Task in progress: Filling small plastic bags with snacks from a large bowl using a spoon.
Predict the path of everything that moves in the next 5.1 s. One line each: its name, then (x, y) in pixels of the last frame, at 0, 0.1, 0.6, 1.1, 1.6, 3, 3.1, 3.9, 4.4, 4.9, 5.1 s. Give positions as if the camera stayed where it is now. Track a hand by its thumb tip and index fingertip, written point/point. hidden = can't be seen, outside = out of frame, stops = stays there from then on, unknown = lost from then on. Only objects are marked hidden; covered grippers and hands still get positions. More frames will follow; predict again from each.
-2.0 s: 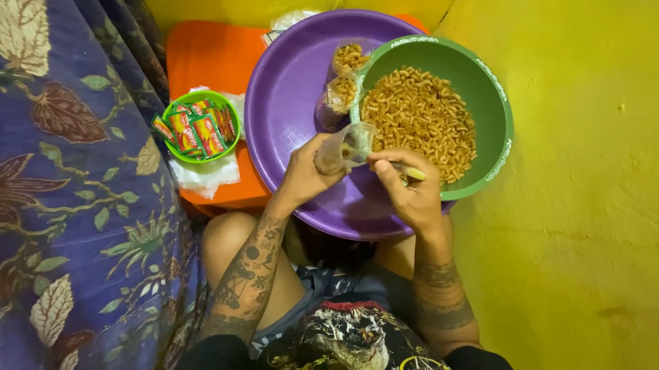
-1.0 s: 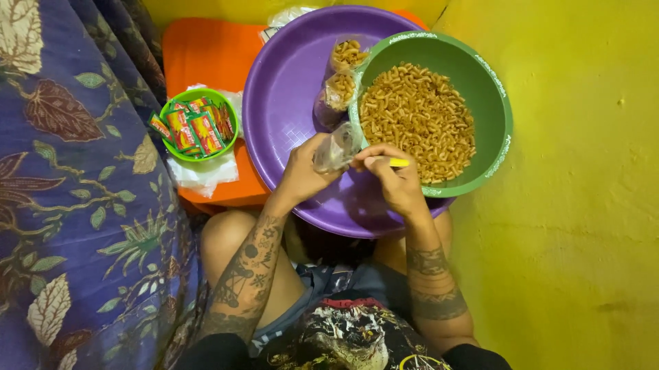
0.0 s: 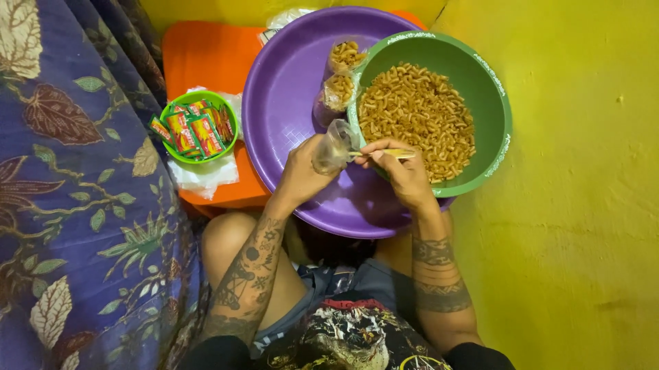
right hand: (374, 156)/(364, 152) (374, 157)/(361, 149) (398, 152)/(381, 151) (395, 153)/(383, 155) (392, 153)/(380, 155) (388, 155)/(375, 155) (389, 156)/(376, 156) (391, 153)/(377, 153) (391, 156)/(377, 156) (389, 156)/(376, 156) (384, 153)/(373, 150)

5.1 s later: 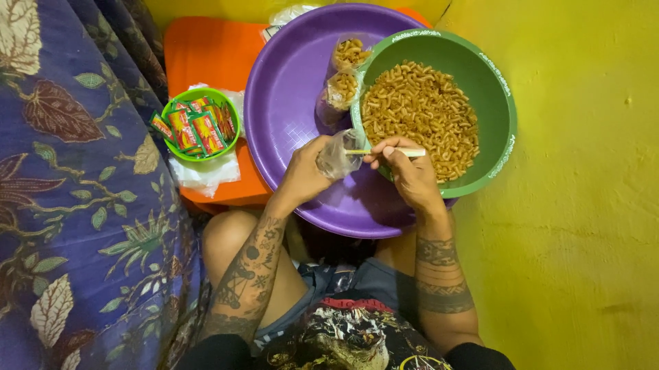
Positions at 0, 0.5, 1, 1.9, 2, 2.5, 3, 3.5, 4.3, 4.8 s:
metal spoon: (374, 152) (374, 153) (372, 152) (455, 147) (453, 147) (452, 148) (362, 158) (373, 153) (373, 158) (369, 160)
right hand: (384, 152)/(373, 149) (384, 152)/(373, 150) (383, 150)/(372, 148) (468, 142)/(457, 143) (467, 143)/(453, 147) (471, 136)/(453, 143) (358, 158)/(351, 153) (383, 158)/(367, 151) (381, 162)/(367, 158) (376, 163)/(363, 162)

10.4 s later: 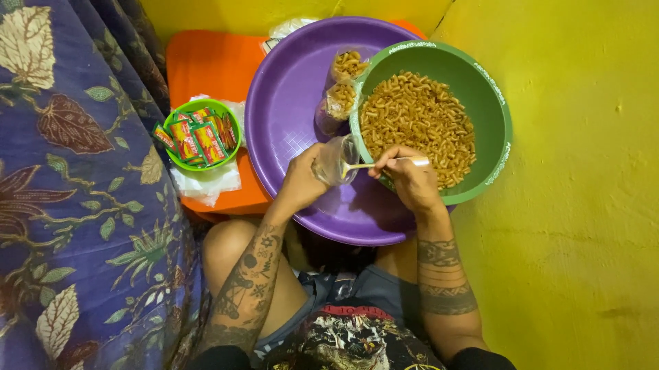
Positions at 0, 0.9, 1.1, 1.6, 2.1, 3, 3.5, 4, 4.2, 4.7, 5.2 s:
small clear plastic bag: (336, 160) (338, 165) (333, 157) (332, 153) (333, 158) (334, 156) (325, 150) (321, 151) (327, 154) (332, 158) (335, 160)
metal spoon: (377, 165) (374, 165) (380, 164) (374, 161) (362, 173) (373, 171) (406, 149) (434, 146) (443, 145) (410, 153) (374, 167)
left hand: (341, 181)/(335, 156) (342, 184)/(340, 154) (333, 177)/(329, 152) (335, 173)/(329, 149) (341, 174)/(332, 146) (342, 173)/(332, 147) (334, 166)/(321, 139) (337, 167)/(318, 140) (337, 170)/(322, 144) (335, 175)/(326, 150) (339, 176)/(330, 150)
right hand: (389, 165)/(378, 164) (386, 165)/(375, 164) (394, 161)/(383, 162) (381, 166)/(373, 161) (354, 176)/(349, 168) (369, 170)/(359, 165) (437, 149)/(407, 141) (448, 137)/(434, 151) (466, 132)/(446, 140) (430, 140)/(410, 150) (376, 165)/(363, 160)

